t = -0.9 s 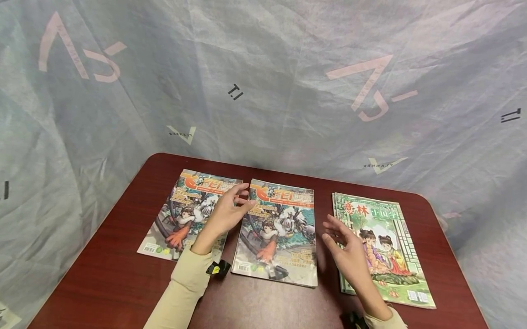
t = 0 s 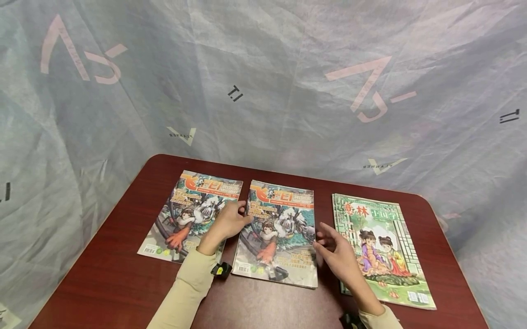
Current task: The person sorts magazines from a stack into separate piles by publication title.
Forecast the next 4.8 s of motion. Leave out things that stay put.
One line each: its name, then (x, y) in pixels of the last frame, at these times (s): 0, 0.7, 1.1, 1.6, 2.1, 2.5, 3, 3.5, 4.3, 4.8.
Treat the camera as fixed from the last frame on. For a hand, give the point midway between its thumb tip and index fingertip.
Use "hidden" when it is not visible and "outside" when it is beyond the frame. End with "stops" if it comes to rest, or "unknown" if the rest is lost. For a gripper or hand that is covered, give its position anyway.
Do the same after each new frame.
orange-titled comic magazine: (278, 230) (279, 230) (281, 231) (283, 231) (283, 230) (283, 230) (275, 229) (258, 223) (220, 218) (209, 219)
left hand: (249, 209) (250, 211) (253, 213) (250, 217) (249, 216) (251, 216) (242, 210) (229, 206) (196, 199) (183, 198)
right hand: (317, 234) (314, 241) (315, 240) (319, 236) (318, 235) (319, 233) (311, 230) (293, 221) (252, 215) (234, 217)

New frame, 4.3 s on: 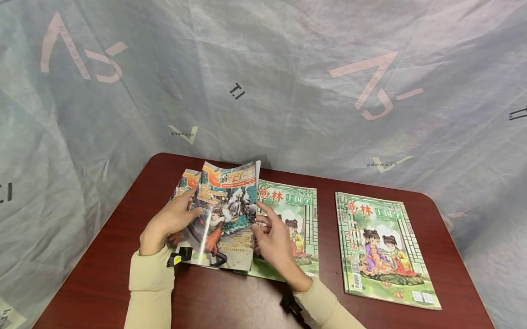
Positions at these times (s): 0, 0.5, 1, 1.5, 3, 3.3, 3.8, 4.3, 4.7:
orange-titled comic magazine: (222, 217) (211, 218) (211, 219) (210, 218) (206, 217) stops
left hand: (199, 198) (185, 197) (182, 198) (179, 200) (177, 198) (177, 198) (192, 192) (224, 188) (245, 194)
right hand: (255, 214) (237, 216) (236, 222) (234, 229) (229, 230) (233, 228) (257, 224) (286, 219) (304, 221)

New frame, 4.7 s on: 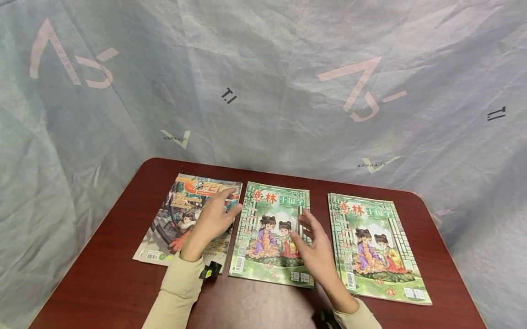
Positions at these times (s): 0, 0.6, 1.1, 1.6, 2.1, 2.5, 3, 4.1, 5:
green magazine with two girls on the cover: (275, 232) (275, 232) (275, 232) (275, 232) (278, 232) (283, 233) (284, 233) (329, 233) (372, 240)
left hand: (238, 197) (245, 209) (245, 215) (245, 219) (248, 221) (250, 224) (251, 224) (294, 227) (339, 239)
right hand: (297, 222) (308, 222) (310, 225) (310, 226) (312, 225) (319, 224) (318, 225) (366, 226) (406, 231)

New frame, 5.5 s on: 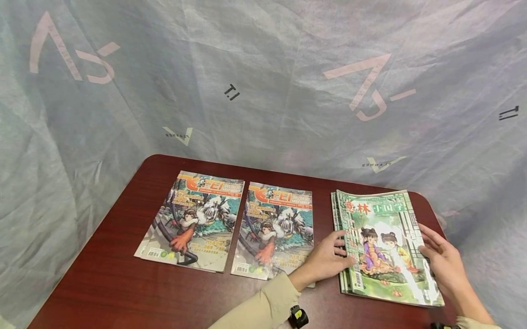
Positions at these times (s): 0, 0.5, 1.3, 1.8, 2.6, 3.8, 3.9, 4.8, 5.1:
left hand: (353, 246) (354, 248) (356, 250) (353, 251) (289, 226) (251, 210) stops
right hand: (419, 234) (420, 235) (418, 237) (422, 234) (388, 234) (320, 236) (319, 235) (318, 232) (315, 233)

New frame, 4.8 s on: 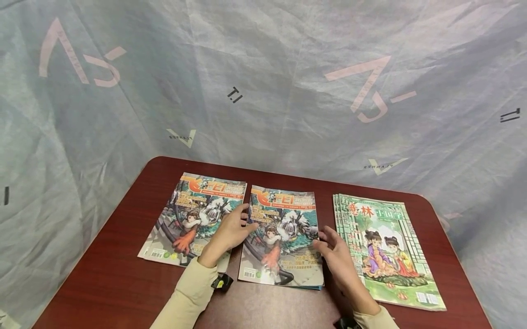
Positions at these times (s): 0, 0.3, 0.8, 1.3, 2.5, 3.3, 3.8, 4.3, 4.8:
orange-titled comic magazine: (282, 235) (283, 235) (283, 235) (283, 239) (278, 234) (252, 221) (225, 218) (208, 221) (207, 223)
left hand: (253, 214) (254, 216) (252, 215) (252, 222) (249, 217) (228, 207) (202, 201) (183, 201) (178, 201)
right hand: (320, 233) (317, 235) (319, 234) (317, 234) (312, 229) (284, 215) (255, 214) (234, 218) (238, 222)

